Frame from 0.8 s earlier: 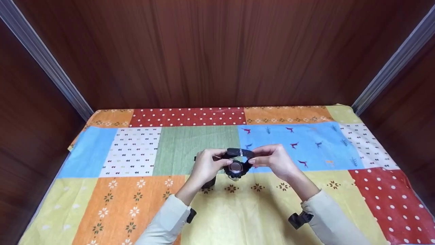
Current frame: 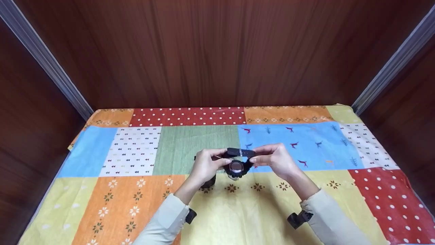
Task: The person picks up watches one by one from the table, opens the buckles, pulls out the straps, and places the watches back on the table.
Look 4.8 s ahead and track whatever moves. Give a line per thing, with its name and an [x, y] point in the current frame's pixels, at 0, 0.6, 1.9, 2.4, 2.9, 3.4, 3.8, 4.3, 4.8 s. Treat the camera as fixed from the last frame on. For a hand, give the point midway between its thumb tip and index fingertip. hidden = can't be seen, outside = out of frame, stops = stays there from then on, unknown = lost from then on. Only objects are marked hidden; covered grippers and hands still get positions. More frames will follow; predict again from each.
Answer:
black digital wristwatch: [236, 168] [236, 168] [238, 169] [239, 169] [238, 169] [239, 167] [240, 168] [241, 169] [245, 173]
right hand: [254, 154] [254, 154] [257, 154] [258, 154] [258, 154] [261, 150] [262, 151] [262, 153] [263, 155]

